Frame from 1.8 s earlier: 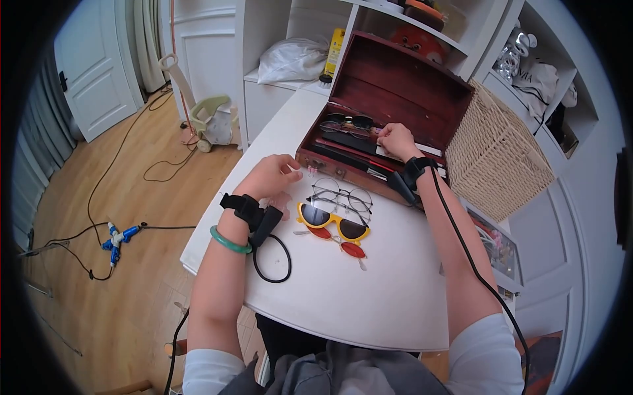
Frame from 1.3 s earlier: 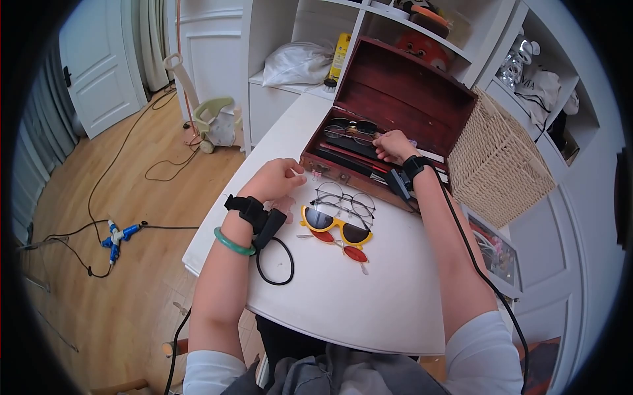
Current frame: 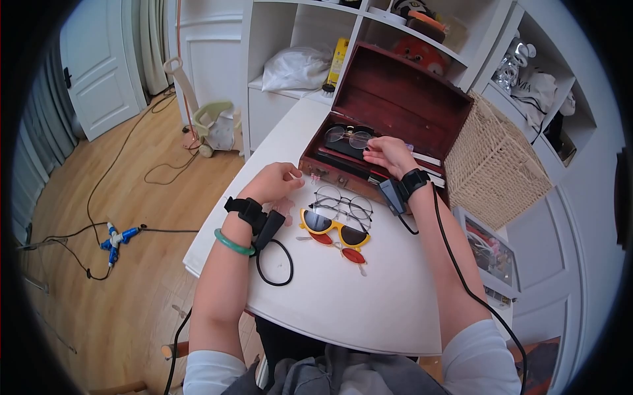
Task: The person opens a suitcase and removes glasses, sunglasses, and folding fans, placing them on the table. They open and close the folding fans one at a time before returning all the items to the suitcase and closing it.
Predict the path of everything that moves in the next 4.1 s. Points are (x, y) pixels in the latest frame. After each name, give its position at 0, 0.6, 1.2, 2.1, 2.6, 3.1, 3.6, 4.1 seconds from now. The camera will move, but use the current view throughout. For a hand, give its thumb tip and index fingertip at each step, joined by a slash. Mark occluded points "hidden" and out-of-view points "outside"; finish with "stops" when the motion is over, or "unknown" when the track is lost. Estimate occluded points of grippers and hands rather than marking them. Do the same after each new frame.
round clear wire-frame glasses: (348, 137) (374, 171) (387, 170) (329, 260) stops
left hand: (299, 183)/(297, 178) (301, 182)/(297, 178) (298, 181)/(297, 178) (267, 157)/(263, 156) (269, 164)/(265, 162) (273, 166)/(270, 165) (276, 168)/(272, 168) (280, 169)/(276, 168)
right hand: (370, 140)/(369, 141) (415, 188)/(409, 189) (426, 188)/(420, 187) (367, 271)/(363, 272) (362, 270)/(363, 273) (364, 268)/(365, 275) (398, 161)/(399, 168) (390, 133)/(387, 135)

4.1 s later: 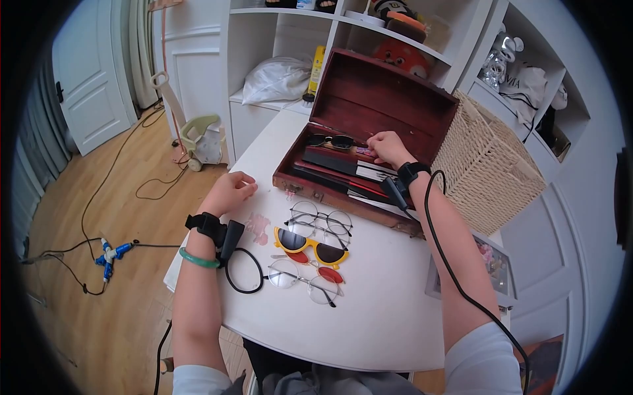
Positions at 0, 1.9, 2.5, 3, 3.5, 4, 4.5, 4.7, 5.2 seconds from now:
square dark sunglasses: (331, 141) (324, 145) (322, 144) (340, 155) (339, 187) (339, 226) (302, 307) (302, 304) (302, 302)
right hand: (370, 142)/(367, 144) (346, 142)/(345, 147) (341, 143)/(340, 145) (377, 160)/(374, 162) unknown

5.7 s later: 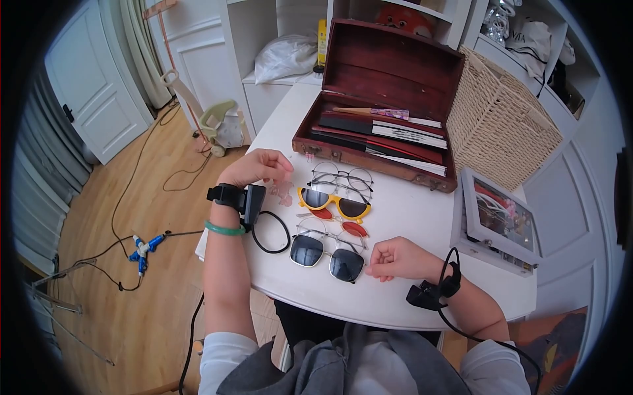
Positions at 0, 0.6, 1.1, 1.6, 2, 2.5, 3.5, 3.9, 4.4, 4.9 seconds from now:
purple floral folding fan: (376, 112) (376, 112) (376, 112) (376, 112) (376, 112) (376, 112) (376, 112) (366, 111) (365, 111) (402, 116)
left hand: (287, 177)/(290, 171) (300, 187)/(301, 185) (297, 171)/(298, 172) (292, 162)/(292, 162) (291, 163)/(291, 162) (291, 164)/(291, 164) (291, 164)/(292, 164) (291, 164)/(292, 165) (292, 165)/(291, 165) (286, 157)/(288, 152)
right hand: (368, 271)/(374, 271) (366, 269)/(372, 270) (366, 269)/(371, 270) (402, 183)/(403, 185) (392, 170)/(395, 159) (401, 155)/(408, 158) (400, 117)/(398, 108) (395, 117)/(397, 111) (394, 114)/(393, 111) (434, 116)/(431, 114)

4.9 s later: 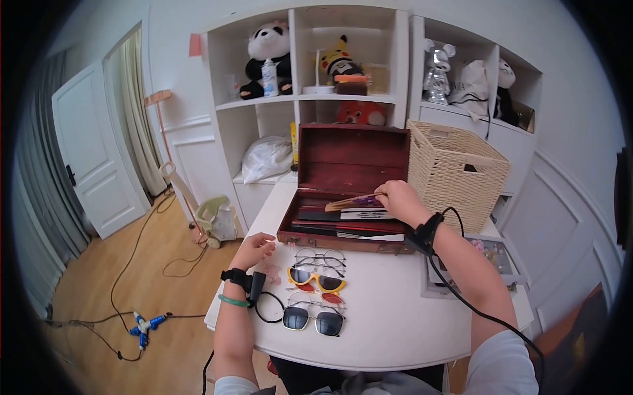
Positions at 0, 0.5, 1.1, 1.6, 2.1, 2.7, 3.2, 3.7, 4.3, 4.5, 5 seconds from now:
purple floral folding fan: (357, 201) (376, 263) (404, 235) (404, 205) (412, 186) (423, 182) (419, 190) (412, 236) (417, 282) (429, 287) (429, 287)
left hand: (273, 246)/(274, 242) (350, 280)/(350, 239) (376, 254)/(375, 257) (396, 226)/(400, 221) (390, 223)/(391, 223) (382, 216)/(385, 218) (382, 215)/(387, 215) (405, 242)/(402, 244) (411, 274)/(405, 283) (417, 274)/(411, 283) (384, 236)/(379, 233)
right hand: (380, 196)/(379, 194) (408, 252)/(401, 246) (454, 220)/(453, 216) (407, 249)/(392, 250) (429, 218)/(418, 216) (440, 210)/(432, 213) (431, 215)/(423, 220) (407, 250)/(400, 257) (454, 233)/(444, 231) (459, 229)/(450, 227) (457, 221)/(452, 217)

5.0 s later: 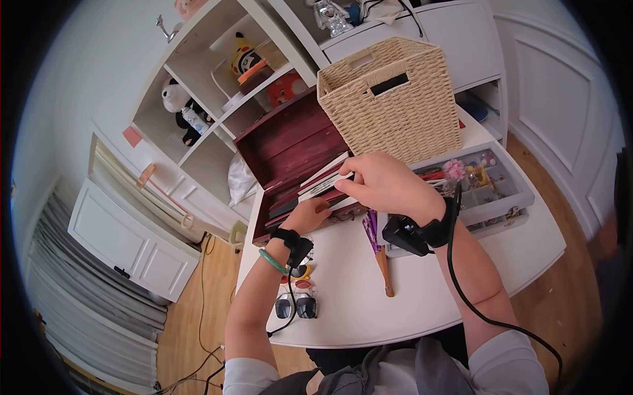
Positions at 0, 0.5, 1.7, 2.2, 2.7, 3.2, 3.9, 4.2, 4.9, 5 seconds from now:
black and white calligraphy folding fan: (309, 196) (309, 196) (323, 185) (323, 186) (323, 174) (276, 149) (280, 166) (258, 145) (201, 175) (187, 180)
left hand: (329, 208)/(327, 205) (334, 205)/(330, 206) (328, 199)/(313, 183) (326, 198)/(314, 186) (318, 194)/(311, 179) (289, 155)/(288, 150) (292, 160)/(291, 152) (262, 166)/(263, 152) (233, 211)/(233, 200) (229, 216)/(229, 206)
right hand: (341, 183)/(347, 174) (341, 190)/(346, 179) (342, 191)/(348, 183) (342, 194)/(348, 184) (342, 195)/(350, 188) (330, 173)/(337, 160) (320, 184)/(336, 191) (344, 146)/(354, 161) (347, 156)/(353, 154) (351, 153)/(356, 153)

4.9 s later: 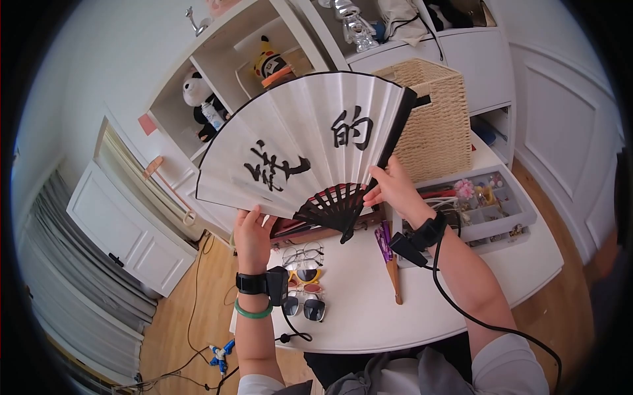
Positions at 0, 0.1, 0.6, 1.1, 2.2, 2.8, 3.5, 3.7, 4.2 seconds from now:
black and white calligraphy folding fan: (316, 151) (313, 148) (313, 143) (313, 139) (308, 179) (308, 197) (314, 206) (314, 208) (321, 219)
left hand: (255, 208)/(256, 197) (250, 213)/(250, 203) (246, 219)/(246, 211) (245, 218)/(244, 212) (281, 217)/(287, 208) (296, 213)/(314, 207) (293, 208)/(318, 199) (299, 209)/(316, 201) (312, 211)/(325, 206)
right hand: (372, 166)/(376, 166) (375, 164)/(379, 165) (382, 160)/(386, 163) (385, 158)/(389, 161) (349, 200)/(357, 194) (339, 224)/(335, 207) (337, 235)/(330, 223) (337, 237)/(328, 223) (334, 245)/(336, 230)

